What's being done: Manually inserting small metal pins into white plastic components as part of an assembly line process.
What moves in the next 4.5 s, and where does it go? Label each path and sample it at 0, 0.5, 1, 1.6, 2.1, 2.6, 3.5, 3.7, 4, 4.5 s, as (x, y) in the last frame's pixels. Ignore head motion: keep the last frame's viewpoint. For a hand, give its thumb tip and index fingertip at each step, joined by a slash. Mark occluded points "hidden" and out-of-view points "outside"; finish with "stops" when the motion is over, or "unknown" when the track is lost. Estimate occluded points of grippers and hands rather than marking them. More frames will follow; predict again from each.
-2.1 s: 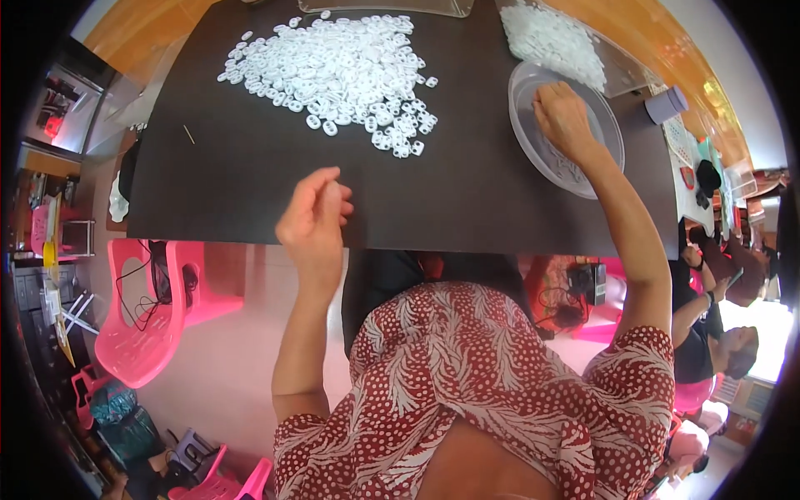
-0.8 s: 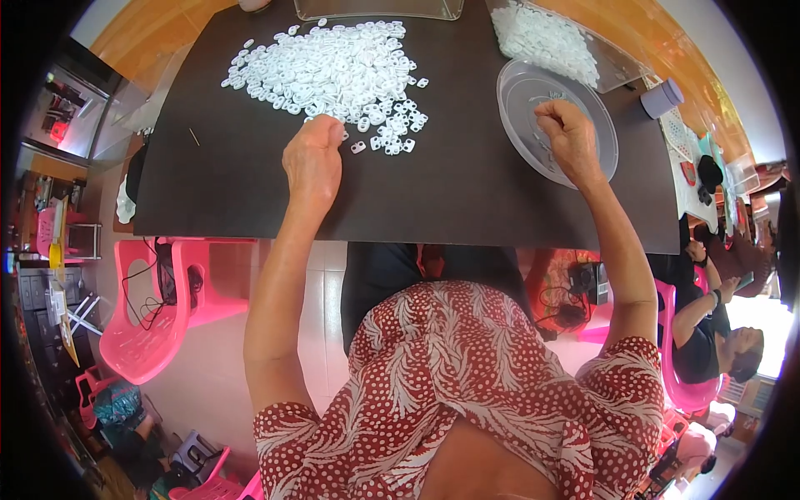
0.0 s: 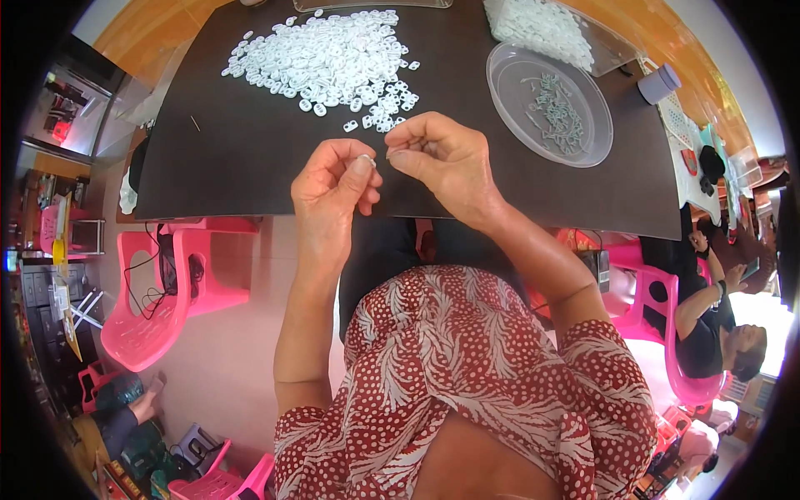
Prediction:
white plastic two-hole insert: (368, 160) (362, 176) (363, 179) (358, 183) (351, 182) (348, 182) (315, 172) stops
small metal pin: (388, 155) (380, 172) (372, 177) (365, 181) (360, 181) (356, 180) (323, 167) stops
white oval plastic shell: (305, 105) (305, 105) (305, 105) (305, 105) (305, 105) (305, 105) (305, 105) (305, 105) (301, 111) (296, 121)
left hand: (363, 157)/(367, 157) (361, 173)/(367, 163) (362, 181)/(367, 170) (360, 186)/(362, 176) (352, 184)/(356, 172) (349, 185)/(351, 171) (317, 171)/(320, 160) (309, 169)/(310, 158) stops
right hand: (396, 156)/(393, 141) (391, 173)/(388, 158) (382, 176)/(378, 162) (372, 181)/(370, 169) (368, 180)/(365, 170) (365, 179)/(364, 170) (339, 141)/(340, 140) (324, 104)/(318, 101) (319, 104)/(307, 104) (304, 117)/(296, 111)

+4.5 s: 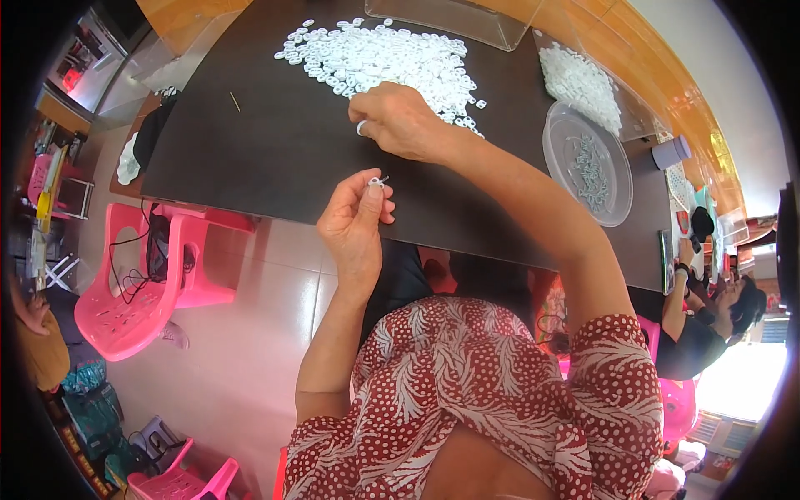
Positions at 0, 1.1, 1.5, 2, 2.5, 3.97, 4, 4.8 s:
white plastic two-hole insert: (375, 182) (398, 195) (402, 195) (406, 197) (408, 196) (412, 210) (412, 210) (409, 216)
small metal pin: (384, 179) (404, 189) (410, 191) hidden hidden hidden hidden hidden
white oval plastic shell: (361, 127) (411, 179) (417, 182) (414, 192) (414, 192) (413, 201) (413, 201) (411, 208)
left hand: (376, 183)/(377, 171) (398, 197)/(398, 183) (403, 198)/(403, 184) (410, 199)/(406, 181) (408, 194)/(407, 180) (401, 205)/(402, 186) (400, 206)/(401, 186) (394, 216)/(397, 200)
right hand: (368, 125)/(361, 116) (421, 178)/(417, 174) (427, 183)/(426, 180) (426, 191)/(422, 192) (424, 203)/(418, 188) (419, 218)/(423, 197) (418, 218)/(423, 197) (408, 221)/(418, 198)

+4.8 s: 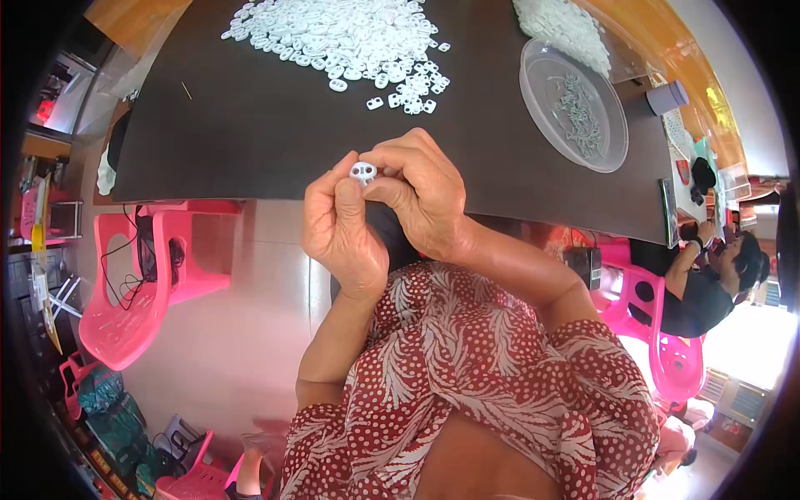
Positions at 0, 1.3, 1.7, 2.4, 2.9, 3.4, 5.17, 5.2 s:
white plastic two-hole insert: (374, 102) (374, 102) (378, 102) hidden hidden (395, 147) (368, 173) (369, 173)
small metal pin: hidden hidden hidden hidden hidden (528, 105) (375, 170) (374, 170)
left hand: (345, 181)/(349, 162) (354, 135)/(353, 120) (370, 109)/(368, 103) (360, 130)/(355, 124) (387, 151)/(387, 142) (398, 150)/(394, 132) (370, 174)/(370, 167) (370, 175)/(370, 168)
right hand: (365, 185)/(369, 157) (622, 8)/(621, 4) outside (555, 114)/(558, 111) (552, 113)/(555, 114) (542, 113)/(539, 104) (386, 170)/(392, 171) (385, 171)/(391, 171)

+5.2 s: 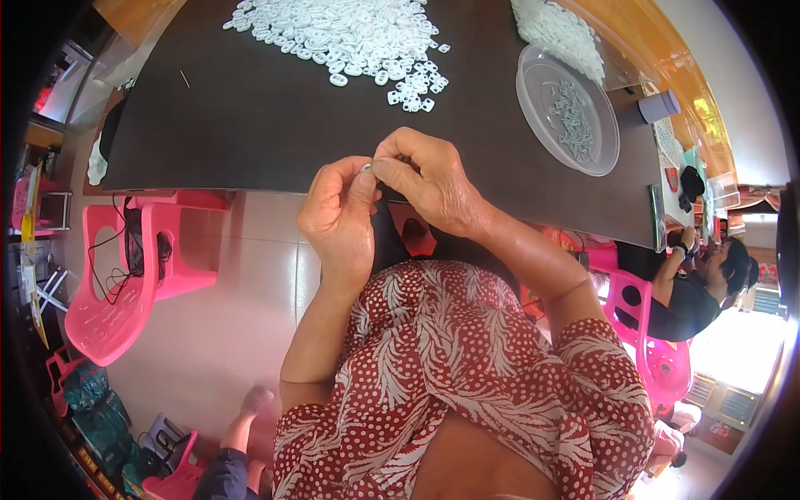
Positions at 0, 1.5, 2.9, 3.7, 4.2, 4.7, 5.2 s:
white plastic two-hole insert: (368, 167) (329, 144) (370, 160) (371, 162) (370, 163) (378, 168) (384, 170)
small metal pin: (372, 165) (338, 138) (372, 151) hidden hidden hidden hidden
white oval plastic shell: (339, 80) (339, 112) (380, 139) (374, 152) (372, 157) (376, 158) (380, 160)
left hand: (368, 170)/(368, 163) (328, 142)/(329, 138) (367, 161)/(363, 149) (368, 163)/(364, 149) (364, 159)/(363, 142) (361, 160)/(365, 147) (369, 167)/(368, 146)
right hand: (383, 166)/(389, 167) (338, 109)/(337, 102) (393, 138)/(389, 132) (388, 150)/(385, 145) (384, 167)/(382, 155) (385, 176)/(388, 154) (389, 175)/(393, 156)

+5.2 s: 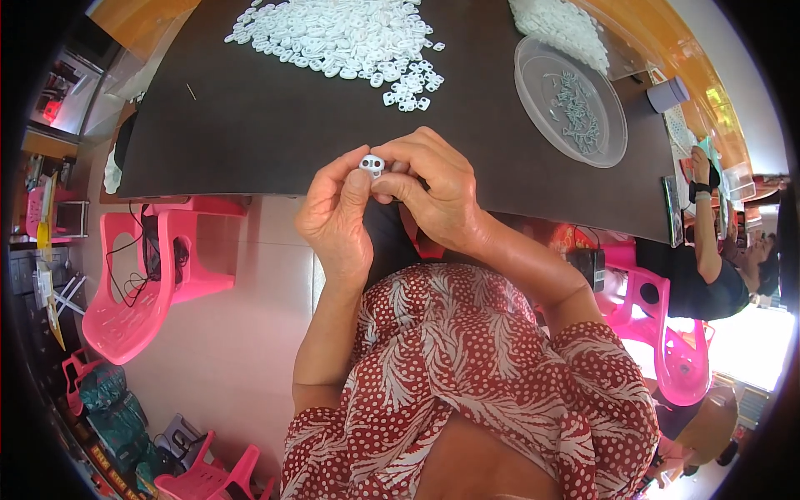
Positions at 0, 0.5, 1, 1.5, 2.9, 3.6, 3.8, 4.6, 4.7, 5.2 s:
white plastic two-hole insert: (389, 99) (389, 99) (389, 99) (389, 99) (390, 101) (408, 140) (420, 151) (413, 162) stops
left hand: (361, 170)/(361, 149) (356, 177)/(360, 162) (351, 186)/(355, 169) (360, 179)/(369, 170) (374, 108)/(369, 102) (388, 139)/(384, 135) (399, 149)/(397, 141) (402, 165)/(402, 155) stops
right hand: (383, 178)/(385, 158) (380, 178)/(377, 157) (369, 192)/(377, 169) (382, 178)/(385, 163) (576, 84)/(576, 78) (573, 115)/(572, 114) (578, 108)/(576, 106) (579, 88)/(579, 79) (595, 96)/(594, 88) (574, 125)/(576, 121)

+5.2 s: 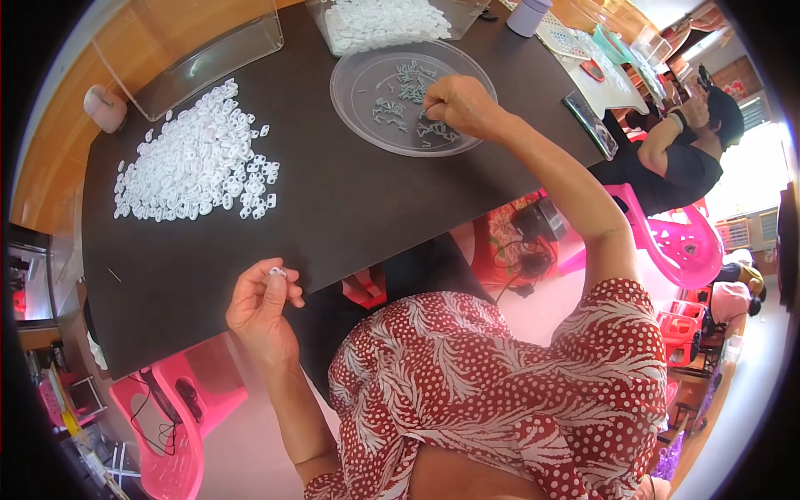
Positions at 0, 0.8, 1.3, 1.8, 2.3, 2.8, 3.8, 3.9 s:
small metal pin: hidden hidden (295, 254) (291, 262) (287, 266) (283, 271) hidden hidden
right hand: (432, 113)/(433, 107) (417, 120)/(412, 114) (303, 250)/(295, 241) (297, 258)/(292, 250) (296, 264)/(288, 255) (289, 268)/(286, 261) (280, 264)/(285, 259) (280, 265)/(284, 260)

